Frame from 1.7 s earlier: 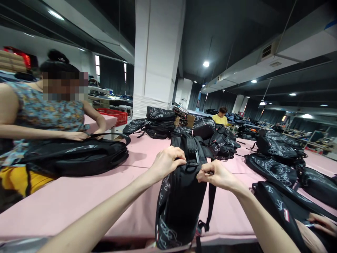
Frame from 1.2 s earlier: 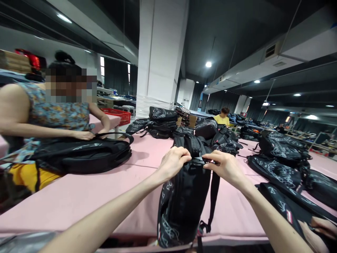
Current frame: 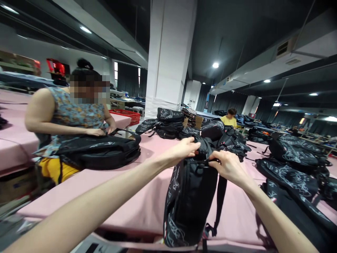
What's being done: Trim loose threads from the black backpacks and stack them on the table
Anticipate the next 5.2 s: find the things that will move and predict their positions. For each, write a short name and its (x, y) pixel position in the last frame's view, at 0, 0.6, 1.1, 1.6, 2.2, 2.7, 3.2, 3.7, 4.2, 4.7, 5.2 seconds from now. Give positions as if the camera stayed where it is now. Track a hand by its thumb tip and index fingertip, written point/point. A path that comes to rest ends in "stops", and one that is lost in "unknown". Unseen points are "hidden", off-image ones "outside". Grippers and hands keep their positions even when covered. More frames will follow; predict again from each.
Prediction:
black backpack with white scribble print: (192, 193) (200, 178) (198, 174) (200, 174) (200, 174) (199, 173) (199, 173) (199, 173) (203, 171) (204, 172) (206, 173)
small black thread snips: (212, 161) (232, 165) (227, 168) (233, 169) (230, 167) (233, 168) (229, 171) (227, 171) (236, 173) (229, 175) (241, 177)
left hand: (200, 141)/(200, 143) (209, 134)/(200, 144) (199, 137)/(187, 143) (202, 138)/(191, 144) stops
right hand: (211, 161)/(210, 161) (235, 165)/(230, 163) (226, 167)/(223, 164) (232, 170)/(229, 168) (228, 167)/(226, 166) (231, 167)/(229, 166) (230, 172)/(228, 171) (228, 171)/(226, 170) (231, 171)/(228, 170) (230, 175)/(227, 174) (233, 177)/(233, 171)

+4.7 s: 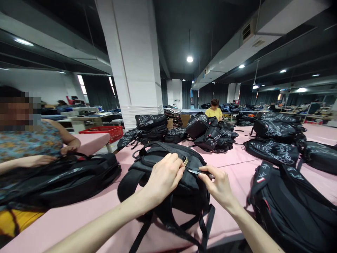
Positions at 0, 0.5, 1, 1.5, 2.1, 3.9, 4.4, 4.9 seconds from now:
black backpack with white scribble print: (168, 179) (167, 181) (169, 179) (175, 191) (178, 197) (153, 217) (157, 217) (157, 221)
small black thread snips: (200, 173) (211, 172) (190, 188) (200, 175) (205, 181) (210, 153) (209, 167) (198, 156)
left hand: (183, 166)/(181, 172) (181, 155)/(178, 175) (139, 156)/(144, 153) (174, 192)/(177, 179) (174, 197)/(180, 193) (143, 218)/(148, 215) (172, 191)/(175, 173) (174, 208)/(178, 179)
right hand: (201, 173)/(198, 172) (201, 175)/(202, 167) (192, 184)/(189, 168) (201, 172)/(191, 166) (203, 179)/(205, 181) (207, 155)/(209, 155) (205, 168)/(209, 174) (189, 155)/(191, 157)

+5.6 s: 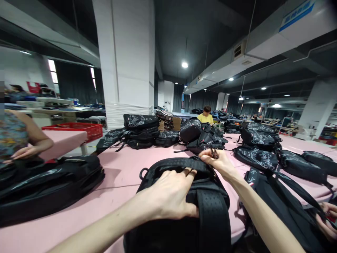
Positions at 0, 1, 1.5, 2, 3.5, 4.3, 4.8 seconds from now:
black backpack with white scribble print: (182, 211) (183, 223) (180, 225) hidden (176, 228) outside outside
small black thread snips: (214, 153) (192, 153) (204, 161) hidden (218, 189) (250, 215) (210, 194)
left hand: (197, 208)/(196, 177) (178, 170)/(180, 174) (178, 166)/(167, 175) (180, 161)/(180, 158) (150, 203)/(139, 234) (161, 237)/outside (159, 198)/(159, 197)
right hand: (201, 158)/(199, 159) (185, 158)/(192, 163) (193, 168)/(199, 170) unknown

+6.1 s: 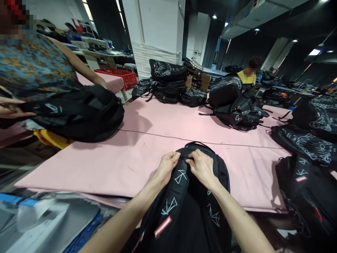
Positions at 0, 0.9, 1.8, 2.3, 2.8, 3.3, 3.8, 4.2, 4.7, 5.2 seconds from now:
black backpack with white scribble print: (189, 207) (186, 229) (189, 221) (188, 231) (193, 188) (197, 185) (198, 188) (202, 184) (201, 189) (197, 191)
small black thread snips: (191, 158) (231, 221) (231, 233) (246, 215) (233, 170) (235, 173) (239, 178) (239, 172) (239, 175) (236, 175)
left hand: (184, 154)/(180, 157) (175, 223)/(177, 224) (171, 232)/(189, 248) (159, 206)/(159, 200) (202, 136)/(201, 134) (227, 153)/(219, 153) (226, 154)/(218, 155) (230, 160)/(232, 162) (225, 171)/(227, 172) (223, 172)/(225, 171)
right hand: (188, 159)/(189, 158) (224, 220)/(220, 216) (221, 238)/(219, 237) (233, 212)/(232, 212) (224, 168)/(227, 173) (229, 170)/(225, 178) (233, 174)/(227, 177) (232, 172)/(232, 176) (231, 173)/(230, 178) (231, 172)/(228, 175)

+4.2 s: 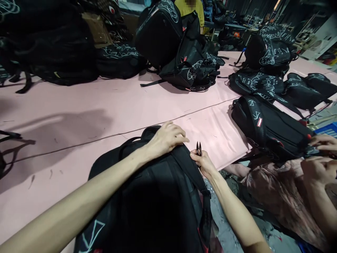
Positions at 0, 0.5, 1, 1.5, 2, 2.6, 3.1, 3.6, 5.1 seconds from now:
black backpack with white scribble print: (146, 200) (148, 205) (146, 208) (147, 209) (147, 210) (146, 231) outside outside outside
small black thread snips: (199, 150) (199, 153) (197, 153) (195, 153) (197, 157) (211, 181) (213, 188) (210, 195) (231, 241)
left hand: (182, 142)/(188, 142) (183, 156)/(186, 156) (181, 157)/(185, 154) (184, 158)/(186, 154) (182, 157)/(186, 156) (186, 155)/(186, 155) (119, 241)/(111, 213) outside outside/(191, 251)
right hand: (189, 155)/(192, 158) (189, 157)/(191, 161) (191, 154)/(188, 157) (189, 154)/(189, 158) (196, 160)/(196, 154) (201, 186)/(202, 190) (203, 197)/(200, 193) (197, 205)/(201, 201) (206, 242)/(202, 231)

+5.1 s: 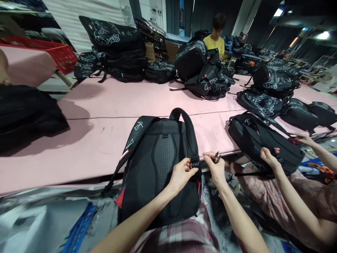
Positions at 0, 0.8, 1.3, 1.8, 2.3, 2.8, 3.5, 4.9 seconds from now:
black backpack with white scribble print: (162, 169) (164, 168) (163, 165) (164, 166) (169, 169) (175, 169) (175, 165) (178, 162)
small black thread snips: (216, 158) (224, 153) (208, 199) (204, 216) (211, 216) (160, 234) (196, 200) (193, 200)
left hand: (197, 169)/(195, 166) (196, 171)/(196, 169) (154, 211)/(155, 202) (156, 217)/(161, 205) (146, 230)/(152, 208) (151, 225)/(154, 203) (169, 208)/(174, 203) (180, 201)/(180, 205)
right hand: (204, 156)/(203, 154) (214, 151)/(213, 158) (201, 197)/(202, 200) (196, 214)/(199, 213) (205, 213)/(205, 213) (166, 235)/(162, 234) (190, 199)/(189, 203) (189, 205)/(187, 200)

